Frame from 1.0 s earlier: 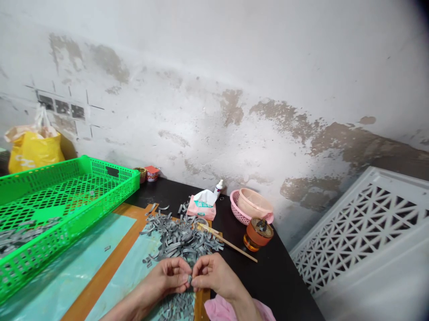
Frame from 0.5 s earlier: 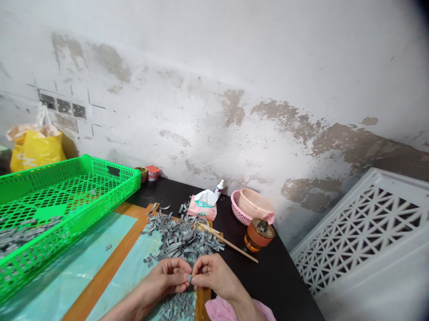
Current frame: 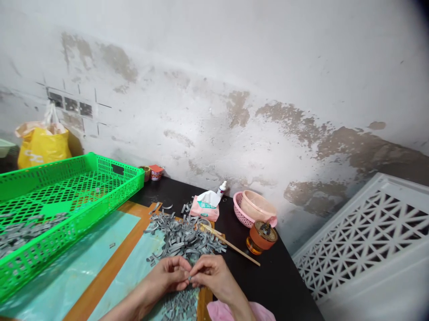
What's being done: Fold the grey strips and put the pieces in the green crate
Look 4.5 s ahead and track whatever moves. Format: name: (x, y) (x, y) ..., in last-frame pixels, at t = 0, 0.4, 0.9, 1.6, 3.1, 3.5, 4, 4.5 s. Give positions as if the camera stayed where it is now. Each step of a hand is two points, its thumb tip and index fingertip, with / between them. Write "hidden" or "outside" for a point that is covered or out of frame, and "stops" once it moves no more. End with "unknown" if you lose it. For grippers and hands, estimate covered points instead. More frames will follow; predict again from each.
grey strip: (188, 279) (188, 271) (189, 257) (190, 269) (192, 267) (191, 269) stops
left hand: (194, 271)/(191, 274) (193, 266)/(189, 268) (190, 264)/(192, 258) (193, 263)/(190, 266) (195, 267)/(193, 270) stops
right hand: (188, 279)/(189, 278) (194, 272)/(188, 281) (193, 265)/(196, 270) (192, 270)/(190, 269) (190, 270)/(198, 259) (193, 272)/(200, 259) (192, 267)/(199, 262) (192, 269)/(200, 263)

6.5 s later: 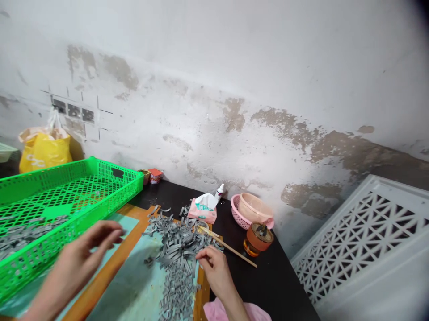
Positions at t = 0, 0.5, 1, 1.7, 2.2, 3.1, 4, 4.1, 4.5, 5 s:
grey strip: hidden hidden hidden (187, 264) (187, 268) (185, 270) (185, 279) (184, 277) (186, 272) (187, 273)
left hand: (137, 238)/(134, 236) (157, 277)/(164, 278) unknown
right hand: (200, 260)/(196, 261) (194, 274)/(188, 276) (197, 272)/(192, 273) (189, 266)/(190, 266) (187, 269)/(189, 268) (186, 273)/(188, 270) (184, 284)/(191, 269) (182, 286)/(190, 267) (180, 284)/(190, 267) (190, 274)/(188, 273)

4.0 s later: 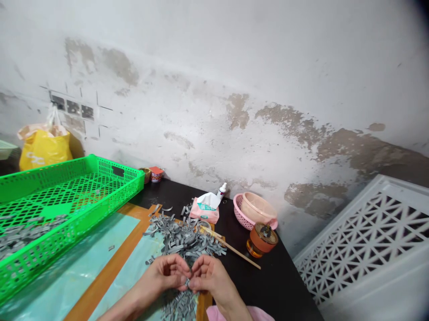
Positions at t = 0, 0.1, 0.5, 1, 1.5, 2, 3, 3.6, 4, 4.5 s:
grey strip: (188, 283) (187, 281) (189, 276) (190, 276) (188, 281) (188, 282) (190, 263) (189, 264) (187, 271) (188, 272)
left hand: (189, 279)/(187, 274) (189, 280)/(187, 273) (190, 271)/(190, 273) (187, 274)/(185, 269) (189, 282)/(184, 278) (192, 280)/(185, 278) (187, 267)/(189, 262) (190, 268)/(186, 267) (190, 273)/(189, 270) (193, 274)/(191, 273)
right hand: (186, 288)/(193, 272) (185, 290)/(192, 270) (182, 289)/(192, 269) (193, 279)/(191, 276) (188, 286)/(192, 282) (186, 284)/(191, 283) (195, 267)/(196, 269) (189, 268)/(191, 261) (188, 272)/(188, 270) (187, 275)/(193, 265)

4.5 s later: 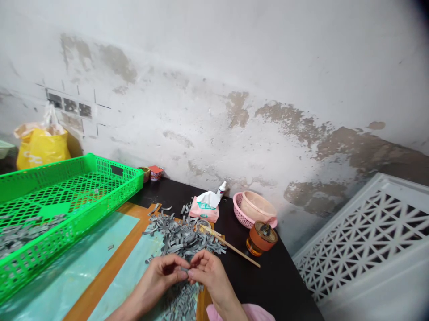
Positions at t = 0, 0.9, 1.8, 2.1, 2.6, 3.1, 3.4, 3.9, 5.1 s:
left hand: (192, 273)/(190, 272) (194, 277)/(192, 273) (192, 279)/(191, 278) (192, 279)/(189, 279) (191, 275)/(186, 280) (189, 277)/(184, 284) (188, 268)/(183, 275) (188, 262)/(184, 268) unknown
right hand: (186, 274)/(193, 264) (190, 277)/(197, 264) (191, 280)/(197, 270) (189, 281)/(198, 269) (187, 280)/(199, 267) (185, 278)/(189, 276) (189, 271)/(190, 272) (187, 263)/(186, 266) (192, 275)/(188, 274)

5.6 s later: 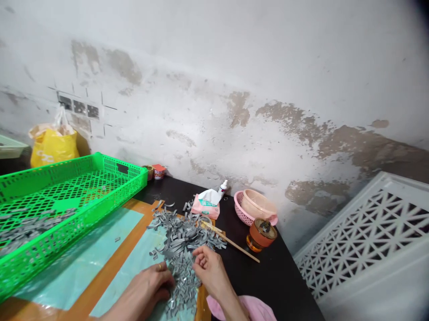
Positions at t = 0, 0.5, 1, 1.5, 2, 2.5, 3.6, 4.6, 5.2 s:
grey strip: hidden (199, 255) (193, 251) (191, 256) (192, 262) (191, 260) (193, 254) (199, 257) (198, 255)
right hand: (196, 266)/(193, 257) (196, 254)/(199, 253) (195, 256)/(194, 255) (195, 255)/(196, 263) (193, 263)/(196, 268) (189, 263)/(193, 267) (195, 259)/(196, 257) (198, 258)/(202, 257) (195, 254)/(200, 256)

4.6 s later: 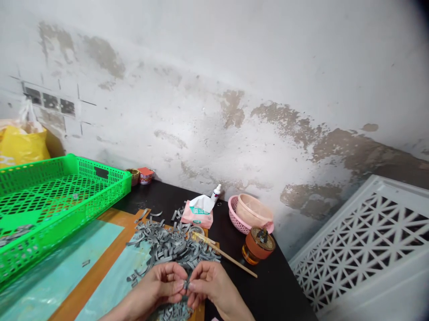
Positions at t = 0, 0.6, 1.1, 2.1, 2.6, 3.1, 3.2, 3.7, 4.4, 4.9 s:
grey strip: (186, 285) (186, 281) (183, 271) (182, 278) (184, 279) (183, 282) stops
left hand: (191, 283)/(186, 282) (189, 279)/(186, 279) (182, 266)/(179, 261) (188, 282)/(184, 279) (187, 280)/(184, 278) (184, 282)/(184, 286) (183, 285)/(185, 287) (191, 287)/(189, 291) (189, 281)/(189, 285) (190, 286)/(189, 286)
right hand: (186, 287)/(190, 283) (182, 282)/(188, 281) (187, 277)/(190, 279) (187, 280)/(185, 279) (182, 281)/(190, 275) (181, 287)/(190, 271) (181, 288)/(190, 270) (184, 290)/(194, 272) (186, 283)/(194, 274) (185, 287)/(194, 278)

